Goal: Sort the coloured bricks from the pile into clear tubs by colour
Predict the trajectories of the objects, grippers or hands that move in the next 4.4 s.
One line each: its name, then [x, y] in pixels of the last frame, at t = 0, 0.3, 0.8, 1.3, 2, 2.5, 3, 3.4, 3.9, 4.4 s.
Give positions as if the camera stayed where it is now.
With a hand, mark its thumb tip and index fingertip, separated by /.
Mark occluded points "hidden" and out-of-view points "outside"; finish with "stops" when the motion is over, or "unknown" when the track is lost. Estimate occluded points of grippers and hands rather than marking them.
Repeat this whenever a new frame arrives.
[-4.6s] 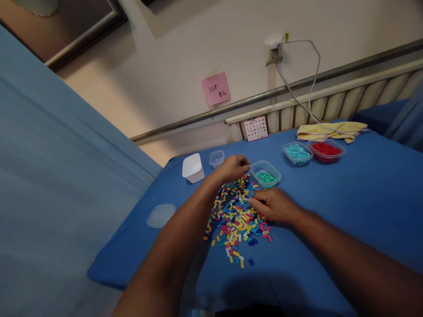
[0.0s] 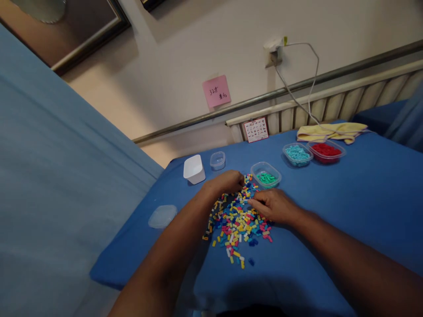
left hand: [239, 188]/[242, 189] [251, 175]/[247, 177] [231, 175]/[232, 175] [230, 179]/[233, 177] [224, 184]/[220, 185] [239, 173]/[239, 175] [233, 183]/[233, 185] [227, 198]/[224, 198] [207, 196]/[208, 197] [203, 209]/[206, 210]

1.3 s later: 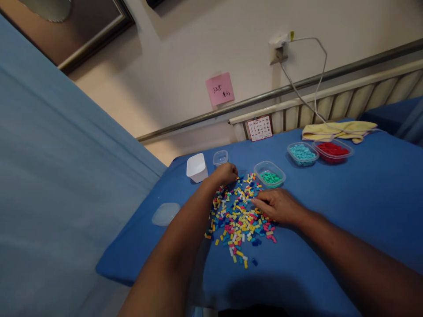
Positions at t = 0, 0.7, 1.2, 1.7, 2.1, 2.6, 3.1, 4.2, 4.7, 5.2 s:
left hand: [233, 177]/[236, 176] [226, 182]/[223, 183] [242, 171]/[242, 174] [236, 182]/[235, 183] [230, 196]/[227, 196] [210, 194]/[210, 195] [206, 207]/[208, 208] [207, 201]/[208, 201] [230, 187]/[230, 186] [234, 170]/[238, 168]

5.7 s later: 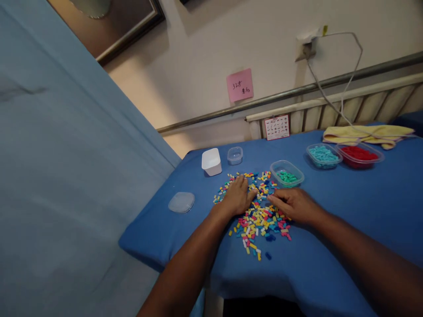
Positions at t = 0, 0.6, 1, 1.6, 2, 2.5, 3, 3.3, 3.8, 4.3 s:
left hand: [257, 191]/[249, 180] [229, 181]/[227, 183] [229, 183]/[229, 184] [230, 180]/[231, 180] [258, 174]/[261, 172] [243, 164]/[246, 162] [233, 181]/[238, 180] [230, 180]/[232, 181] [231, 189]/[238, 187] [232, 188]/[238, 185]

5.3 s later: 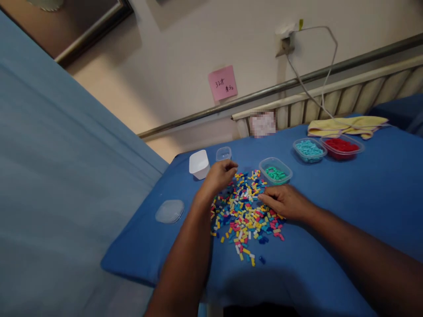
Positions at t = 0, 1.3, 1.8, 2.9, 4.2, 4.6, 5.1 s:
clear tub of green bricks: [276, 172] [276, 172] [276, 172] [276, 172] [277, 170] [279, 168] [282, 164]
pile of mixed coloured bricks: [245, 212] [245, 212] [245, 212] [245, 212] [245, 212] [245, 212] [241, 201]
left hand: [236, 171]/[238, 168] [225, 199]/[231, 200] [256, 173]/[260, 171] [201, 192]/[201, 192] [231, 176]/[234, 172] [271, 163]/[274, 160] [274, 259]/[268, 213]
right hand: [259, 197]/[274, 206] [259, 198]/[274, 207] [258, 196]/[273, 206] [271, 188]/[277, 195] [277, 178]/[286, 157] [276, 178]/[284, 154] [279, 171]/[292, 151]

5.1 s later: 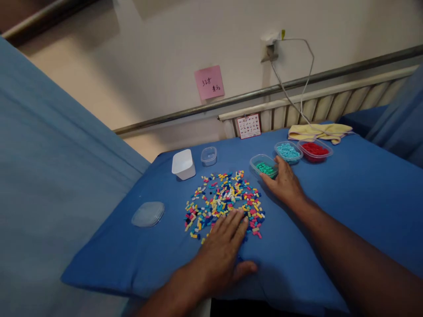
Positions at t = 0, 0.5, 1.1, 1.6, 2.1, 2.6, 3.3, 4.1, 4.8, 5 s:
clear tub of green bricks: [264, 167] [265, 169] [266, 170] [264, 170] [265, 170] [263, 170] [261, 161] [263, 158] stops
pile of mixed coloured bricks: [225, 203] [229, 210] [233, 213] [232, 214] [232, 214] [228, 213] [225, 210] [222, 212] [218, 206] [219, 206]
left hand: [253, 261]/[249, 215] [228, 192]/[222, 180] [235, 206]/[230, 190] [236, 190]/[227, 180] [240, 211]/[233, 192] [200, 182]/[204, 178] [206, 179]/[210, 175] [199, 182]/[206, 179] [175, 176]/[197, 178] [177, 175]/[198, 180]
right hand: [262, 174]/[274, 156] [262, 174]/[275, 157] [264, 176]/[273, 162] [267, 176]/[271, 168] [267, 178]/[270, 171] [276, 179]/[269, 173] [263, 172]/[261, 169] [245, 197]/[245, 179] [184, 263]/[183, 229] [178, 265]/[180, 233]

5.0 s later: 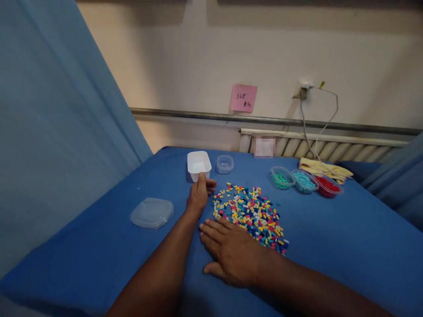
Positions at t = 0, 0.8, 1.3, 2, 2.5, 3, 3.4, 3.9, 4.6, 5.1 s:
empty clear plastic tub: [225, 165] [225, 165] [225, 165] [225, 166] [284, 187] [291, 200] [290, 199] [294, 202] stops
pile of mixed coloured bricks: [249, 216] [241, 221] [243, 232] [245, 227] [245, 227] [245, 227] [245, 227] [242, 222] [241, 222] [241, 227]
left hand: [202, 173]/[216, 184] [209, 175]/[220, 188] [205, 175]/[218, 185] [217, 183]/[220, 193] [220, 183]/[218, 193] stops
right hand: [201, 279]/[197, 239] [242, 265]/[236, 226] [218, 199]/[221, 188] [230, 176]/[227, 172] [298, 206]/[292, 199] [305, 219]/[298, 215] [306, 215]/[298, 205] [264, 311]/[244, 247] [260, 257]/[251, 221] [238, 197]/[247, 187]

